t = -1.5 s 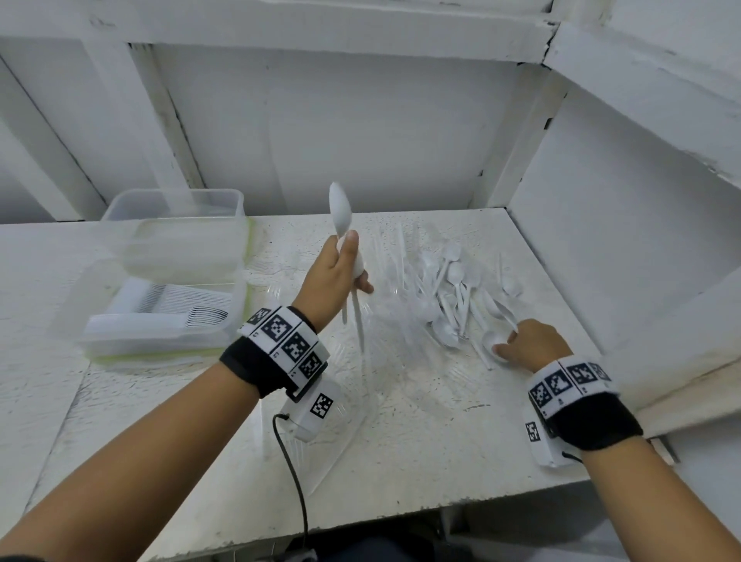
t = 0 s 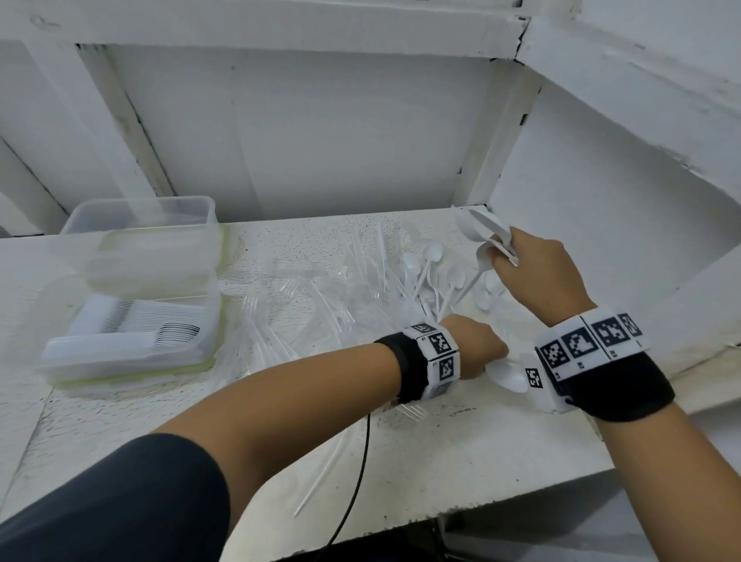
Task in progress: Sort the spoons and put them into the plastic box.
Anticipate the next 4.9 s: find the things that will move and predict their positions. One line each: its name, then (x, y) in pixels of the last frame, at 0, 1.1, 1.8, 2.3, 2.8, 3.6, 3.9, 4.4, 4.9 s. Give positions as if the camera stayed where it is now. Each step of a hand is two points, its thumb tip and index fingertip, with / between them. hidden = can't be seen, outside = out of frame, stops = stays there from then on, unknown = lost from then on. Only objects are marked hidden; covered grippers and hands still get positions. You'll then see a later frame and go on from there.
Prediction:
bunch of white plastic spoons: (492, 366) (244, 318) (251, 315) (260, 313) (269, 323) (276, 366) (285, 377) (272, 358) (262, 363)
bunch of white plastic spoons: (492, 241) (319, 300) (313, 317) (330, 324) (324, 324) (335, 311) (342, 315) (327, 327) (288, 335)
left hand: (483, 354)/(492, 350) (269, 308)/(282, 303) (278, 310)/(289, 291) (243, 298)/(280, 325) (272, 320)/(285, 345) (285, 333)/(310, 354) (295, 352)/(316, 373) (285, 335)/(298, 339) (280, 335)/(281, 352)
right hand: (494, 244)/(497, 254) (311, 298)/(323, 321) (300, 312)/(303, 330) (315, 302)/(319, 311) (302, 312)/(312, 334) (302, 307)/(314, 312) (305, 312)/(328, 318) (312, 319)/(319, 315) (278, 321)/(298, 358)

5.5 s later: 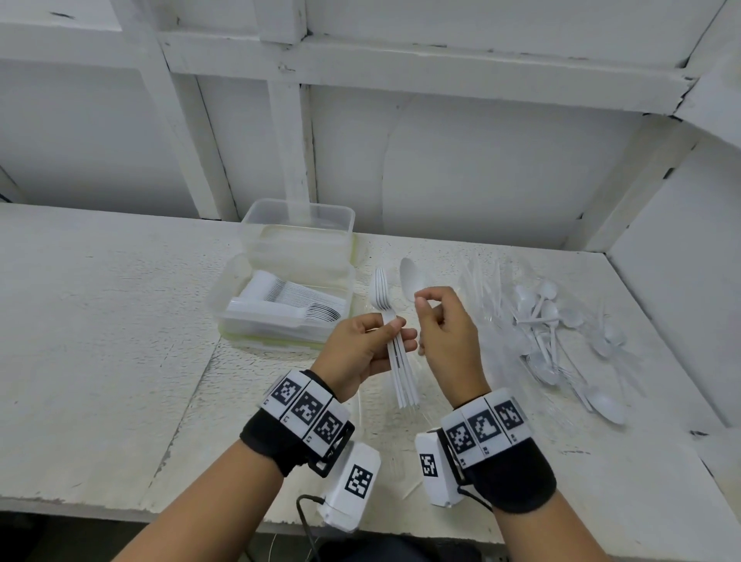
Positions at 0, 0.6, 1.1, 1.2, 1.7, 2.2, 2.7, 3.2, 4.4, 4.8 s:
bunch of white plastic spoons: (393, 334) (388, 324) (357, 314) (351, 314) (287, 276) (271, 292) (278, 302) (292, 301) stops
bunch of white plastic spoons: (416, 299) (388, 324) (357, 314) (351, 314) (287, 276) (271, 292) (278, 303) (292, 304) hidden hidden
left hand: (401, 320)/(406, 326) (395, 309)/(402, 318) (360, 316)/(354, 294) (360, 317)/(352, 294) (255, 241)/(265, 239) (220, 271)/(226, 280) (221, 270)/(226, 280) (219, 246)/(223, 250) (547, 368)/(548, 357) (546, 380)/(557, 361)
right hand: (420, 295)/(415, 294) (405, 283)/(380, 291) (366, 323)/(360, 309) (362, 325)/(359, 319) (314, 282)/(321, 278) (289, 293)/(294, 290) (296, 292)/(309, 299) (315, 262)/(318, 271) (582, 359)/(579, 346) (594, 359)/(602, 375)

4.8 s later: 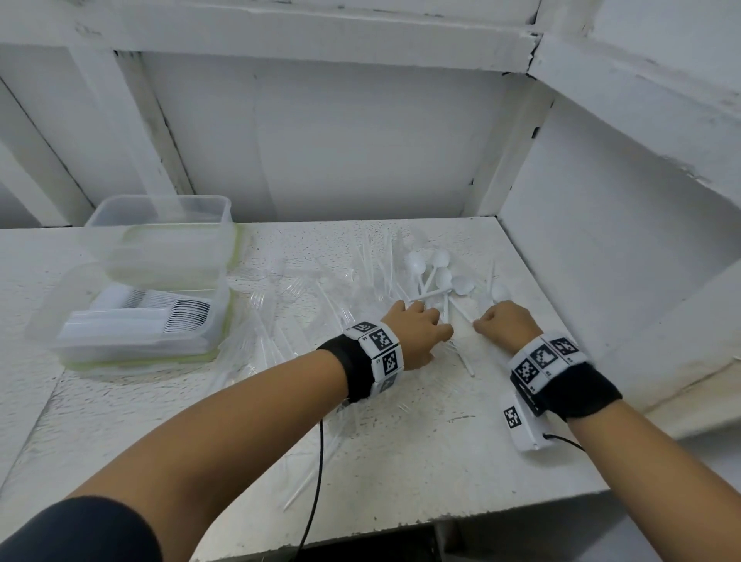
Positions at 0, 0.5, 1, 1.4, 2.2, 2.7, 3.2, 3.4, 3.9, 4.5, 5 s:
bunch of white plastic spoons: (418, 282) (418, 282) (421, 289) (423, 290) (356, 282) (378, 276) (413, 319) (410, 319) (400, 258) (381, 275) (462, 382)
bunch of white plastic spoons: hidden hidden (484, 313) (477, 315) (443, 327) (450, 329) (514, 256) (498, 273) (487, 278) (443, 300) (473, 286)
left hand: (433, 352)/(444, 331) (430, 356)/(412, 343) (429, 348)/(423, 345) (431, 350)/(436, 350) (368, 263)/(369, 247) (379, 282)/(385, 295) (425, 359)/(429, 357) (434, 354)/(433, 350) (405, 263)/(411, 269) (405, 292)/(393, 280) (449, 384)/(434, 380)
right hand: (479, 323)/(486, 337) (478, 302)/(466, 308) (485, 314)/(476, 302) (480, 319)/(474, 298) (439, 350)/(434, 344) (443, 331)/(446, 334) (504, 249)/(501, 266) (478, 272)/(485, 269) (470, 289)/(469, 283) (442, 319)/(454, 322) (466, 310)/(478, 320)

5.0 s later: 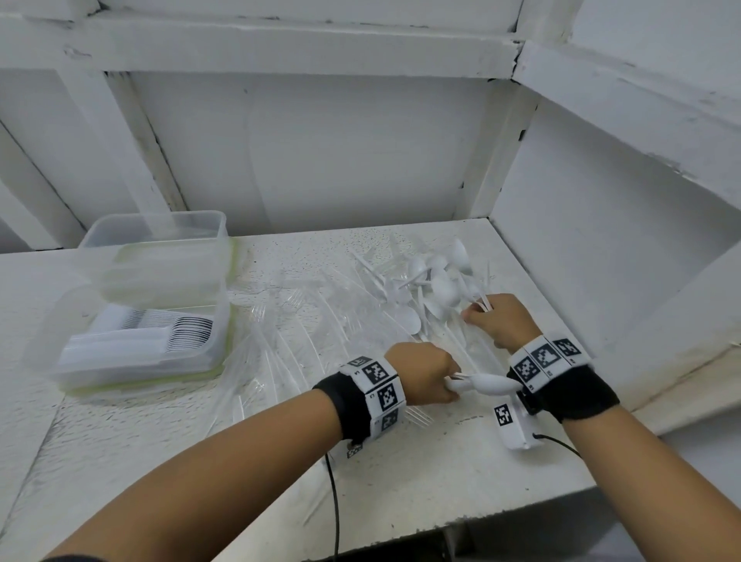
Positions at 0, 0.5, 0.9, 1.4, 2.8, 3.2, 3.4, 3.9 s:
bunch of white plastic spoons: (469, 382) (461, 373) (355, 259) (270, 288) (263, 308) (256, 318) (253, 318) (259, 340)
bunch of white plastic spoons: (472, 287) (482, 279) (453, 270) (359, 293) (332, 312) (310, 309) (311, 308) (292, 324)
left hand: (456, 386)/(441, 383) (451, 370)/(448, 371) (394, 271)/(390, 273) (304, 267)/(309, 269) (277, 309)/(293, 297) (290, 319)/(298, 307) (277, 313)/(293, 306) (273, 316)/(283, 304)
right hand: (467, 311)/(480, 321) (474, 290)/(469, 304) (432, 277)/(435, 286) (340, 298)/(334, 309) (313, 321)/(306, 328) (279, 328)/(278, 305) (290, 326)/(289, 309) (279, 334)/(271, 341)

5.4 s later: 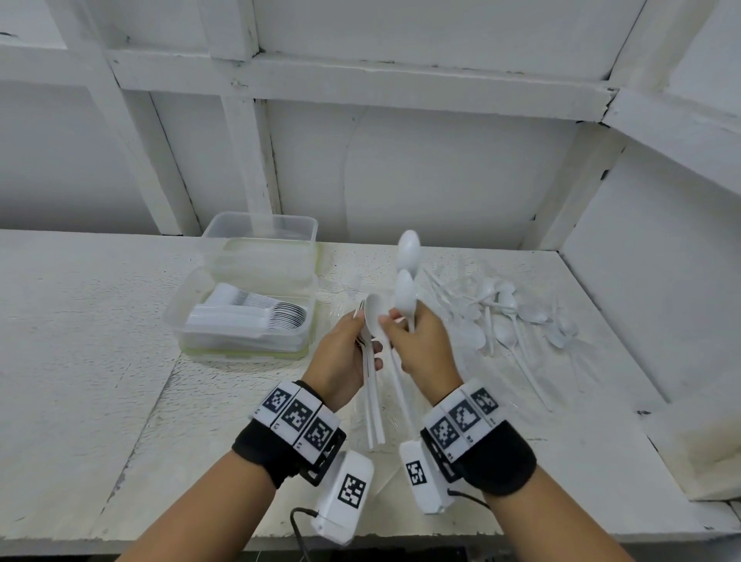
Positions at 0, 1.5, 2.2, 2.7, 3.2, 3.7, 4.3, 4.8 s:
bunch of white plastic spoons: (369, 365) (363, 354) (348, 343) (343, 347) (354, 333) (345, 312) (262, 303) (228, 286)
bunch of white plastic spoons: (406, 299) (384, 308) (348, 343) (343, 347) (354, 333) (345, 312) (262, 303) (228, 286)
left hand: (364, 308)/(386, 311) (350, 296)/(358, 291) (335, 279)/(372, 302) (333, 268)/(363, 284) (358, 325)/(377, 334) (341, 321)/(336, 326) (256, 292)/(265, 287) (187, 281)/(189, 290)
right hand: (381, 311)/(389, 319) (381, 307)/(378, 296) (365, 292)/(369, 285) (340, 286)/(348, 287) (362, 257)/(376, 268) (351, 278)/(358, 283) (290, 310)/(299, 313) (250, 290)/(250, 285)

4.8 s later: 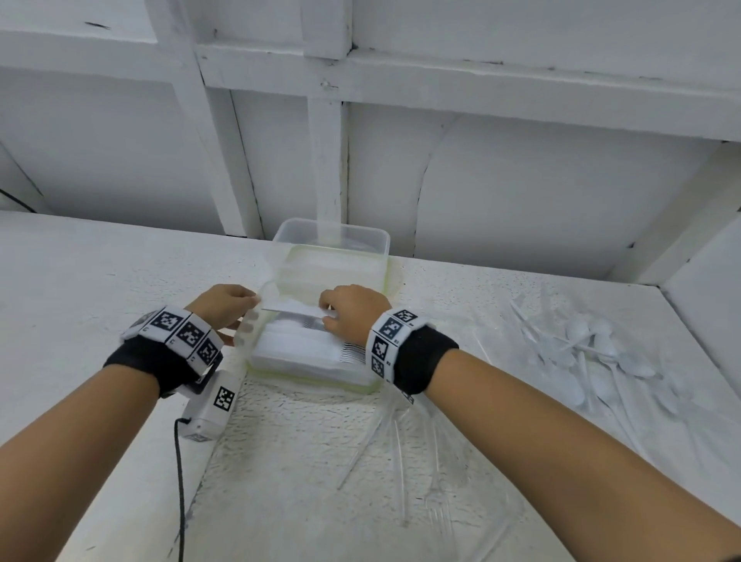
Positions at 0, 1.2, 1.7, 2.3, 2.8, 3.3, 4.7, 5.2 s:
bunch of white plastic spoons: (303, 308) (337, 330) stops
bunch of white plastic spoons: (303, 308) (337, 330) stops
white plastic spoon: (559, 380) (559, 380) (559, 380) (559, 380) (570, 332) (566, 353) (482, 368) (544, 343)
white plastic spoon: hidden hidden hidden hidden (635, 326) (610, 343) (495, 372) (559, 346)
left hand: (259, 297)/(259, 304) (320, 263)/(327, 264) (560, 374)/(555, 373) (557, 400)/(556, 388) (578, 341)/(571, 305) (594, 365)/(575, 388) (490, 381)/(502, 394) (561, 354)/(557, 366)
right hand: (324, 313)/(322, 305) (409, 291)/(399, 293) (615, 382)/(600, 387) (587, 387)/(595, 399) (659, 319)/(638, 311) (606, 333)/(608, 327) (635, 415)/(645, 428) (690, 376)/(668, 380)

